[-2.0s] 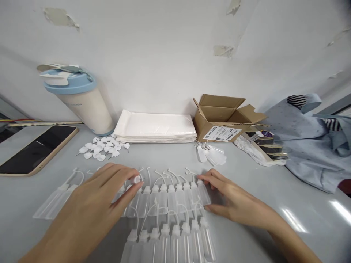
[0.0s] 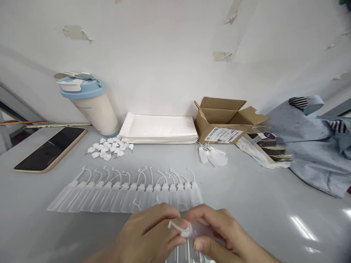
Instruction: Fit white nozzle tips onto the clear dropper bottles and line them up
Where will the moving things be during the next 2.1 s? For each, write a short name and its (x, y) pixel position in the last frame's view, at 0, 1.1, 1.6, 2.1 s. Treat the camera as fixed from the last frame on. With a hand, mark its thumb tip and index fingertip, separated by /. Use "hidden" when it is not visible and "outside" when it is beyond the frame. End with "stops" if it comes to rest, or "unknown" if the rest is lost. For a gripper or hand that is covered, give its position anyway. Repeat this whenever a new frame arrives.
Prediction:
white nozzle tip: (185, 230) (182, 233) (184, 233) (184, 240)
clear dropper bottle: (197, 230) (196, 235) (199, 236) (203, 240)
left hand: (175, 229)/(184, 233) (180, 242)/(187, 231) (182, 234)/(177, 240) (177, 243)/(182, 243)
right hand: (191, 240)/(183, 227) (189, 241)/(180, 237) (192, 252)/(185, 235) (198, 249)/(193, 230)

